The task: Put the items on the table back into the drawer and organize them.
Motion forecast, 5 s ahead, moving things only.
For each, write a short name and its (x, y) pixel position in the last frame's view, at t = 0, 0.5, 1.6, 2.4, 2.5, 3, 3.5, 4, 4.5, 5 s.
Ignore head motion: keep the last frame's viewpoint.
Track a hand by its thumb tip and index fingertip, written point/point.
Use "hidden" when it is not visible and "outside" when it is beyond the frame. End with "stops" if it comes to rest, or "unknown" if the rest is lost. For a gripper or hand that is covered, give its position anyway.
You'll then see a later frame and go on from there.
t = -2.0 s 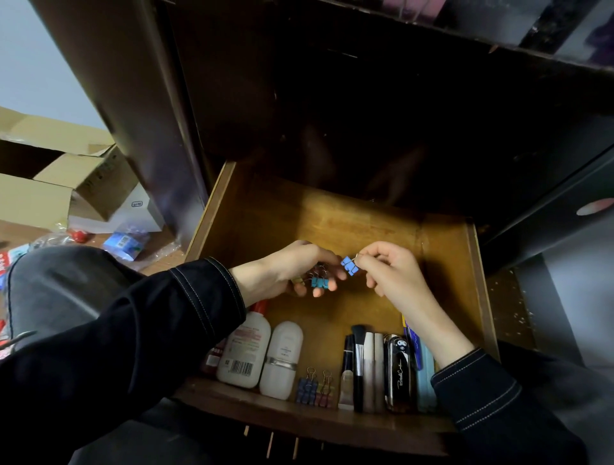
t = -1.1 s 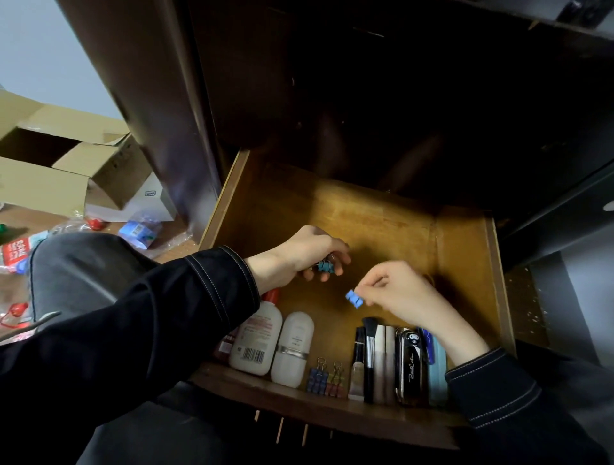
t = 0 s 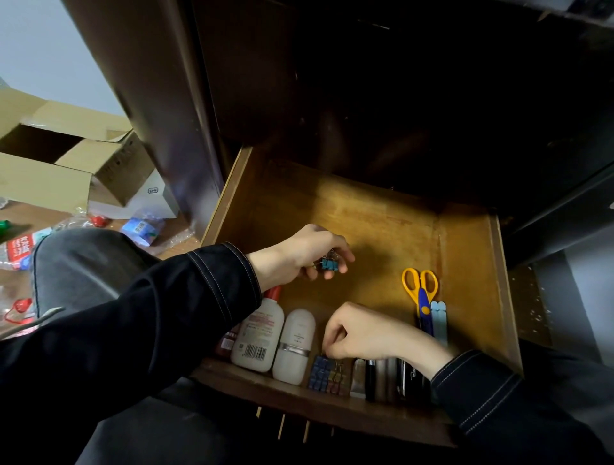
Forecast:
small pink binder clip: hidden hidden hidden (361, 262) (360, 263) (353, 343) (342, 361) (342, 365) stops
small teal binder clip: (329, 265) (334, 263) (343, 277) (345, 273) (344, 273) (335, 253) (336, 254) (336, 252) (336, 254) (351, 268)
small yellow binder clip: hidden (312, 262) (323, 271) (325, 272) (324, 271) (319, 257) (319, 258) (319, 258) (319, 259) (326, 269)
small teal binder clip: hidden hidden (334, 262) (335, 262) (334, 261) (327, 248) (327, 249) (327, 247) (324, 246) (328, 252)
left hand: (347, 250)/(348, 262) (337, 233)/(350, 258) (356, 228)/(357, 265) (361, 258)/(364, 276) (359, 259)/(363, 275) (339, 243)/(349, 251) (340, 243)/(350, 252) (340, 242)/(350, 250) (339, 240)/(350, 246) (346, 250)/(354, 259)
right hand: (327, 349)/(324, 354) (321, 347)/(324, 353) (348, 263)/(347, 260) (370, 244)/(365, 247) (365, 249)/(360, 254) (351, 331)/(354, 336) (344, 350)/(344, 353) (342, 357)/(342, 359) (339, 304)/(346, 321) (359, 255)/(350, 243)

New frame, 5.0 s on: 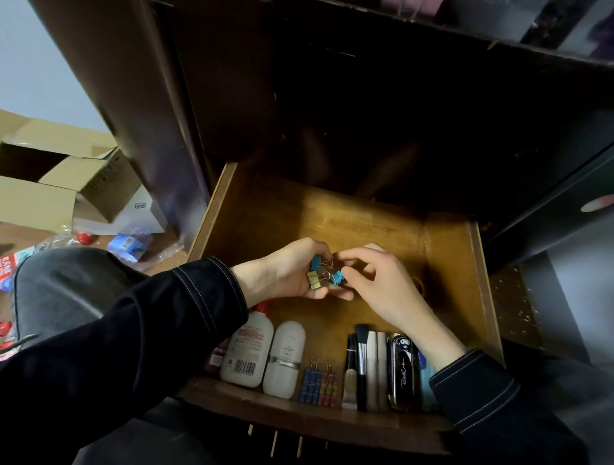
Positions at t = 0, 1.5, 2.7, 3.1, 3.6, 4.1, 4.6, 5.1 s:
small teal binder clip: (338, 278) (318, 354) (315, 365) stops
small yellow binder clip: (314, 280) (303, 267) (306, 270) (321, 280) (334, 300) (336, 358) (331, 367) (331, 367)
left hand: (333, 260)/(342, 268) (320, 250)/(334, 259) (319, 246)/(329, 253) (345, 260)/(350, 259) (317, 254)/(331, 256) (316, 259)/(334, 261) (318, 258)/(335, 260) (321, 254)/(336, 260)
right hand: (346, 265)/(336, 253) (315, 344)/(311, 344) (343, 267)/(337, 272) (331, 273)/(329, 276) (336, 287)/(338, 295) (338, 348)/(340, 350) (331, 359)/(335, 362) (331, 359)/(332, 362)

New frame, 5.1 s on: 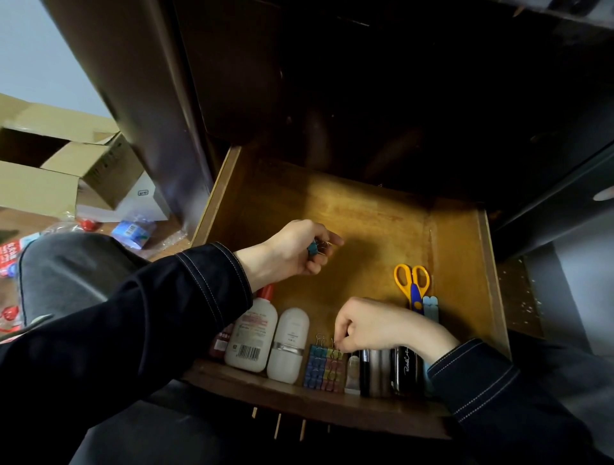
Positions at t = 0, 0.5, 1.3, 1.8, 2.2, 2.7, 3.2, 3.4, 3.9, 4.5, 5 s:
small teal binder clip: (313, 248) (309, 247) (338, 282) (329, 339) stops
left hand: (326, 241)/(341, 248) (318, 242)/(333, 242) (334, 238)/(338, 247) (324, 263)/(327, 274) (328, 262)/(328, 275) (327, 261)/(327, 274) (328, 253)/(330, 258) (339, 230)/(347, 233) outside outside outside
right hand: (335, 346)/(335, 349) (348, 277)/(344, 281) (341, 272)/(342, 277) (332, 326)/(333, 333) (330, 330)/(330, 335) (331, 328)/(328, 336) (342, 290)/(333, 297) (362, 257)/(358, 263) outside outside outside

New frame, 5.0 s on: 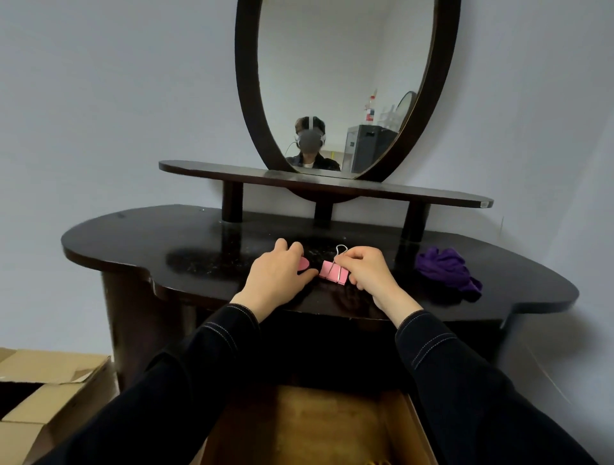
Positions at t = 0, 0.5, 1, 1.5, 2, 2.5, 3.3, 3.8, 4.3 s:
large pink binder clip: (334, 272) (345, 280) (340, 423) outside outside outside stops
round pink makeup compact: (302, 264) (326, 283) (298, 433) (290, 455) (291, 456) (292, 458) (325, 456) outside outside
left hand: (316, 267)/(298, 254) (321, 257)/(331, 282) (301, 402)/(311, 447) outside/(285, 461) outside/(284, 464) outside outside/(323, 426) outside/(314, 446) outside/(316, 454)
right hand: (338, 259)/(339, 267) (356, 258)/(351, 268) (340, 394)/(338, 399) outside outside outside (327, 447)/(327, 442) outside outside

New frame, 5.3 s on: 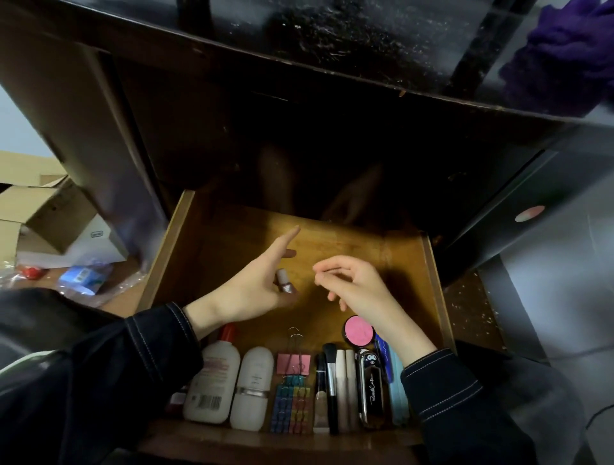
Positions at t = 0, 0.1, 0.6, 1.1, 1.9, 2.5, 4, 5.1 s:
small clear bottle with white cap: (285, 282) (289, 283) (293, 284) (311, 277) (208, 320) (208, 320) hidden hidden
wooden drawer: (302, 319) (302, 319) (302, 319) (302, 319) (302, 319) (302, 319) (302, 284) (297, 251)
left hand: (299, 297)/(300, 222) (302, 298)/(300, 219) (307, 308)/(304, 224) (260, 260)/(261, 242) (189, 257)/(203, 254) (192, 260)/(206, 256) (263, 311)/(254, 291) (268, 225)/(203, 211)
right hand: (319, 273)/(313, 268) (316, 272)/(312, 267) (291, 286)/(289, 284) (316, 272)/(315, 269) (222, 290)/(230, 280) (223, 298)/(233, 283) (329, 320)/(336, 304) (337, 240)/(394, 243)

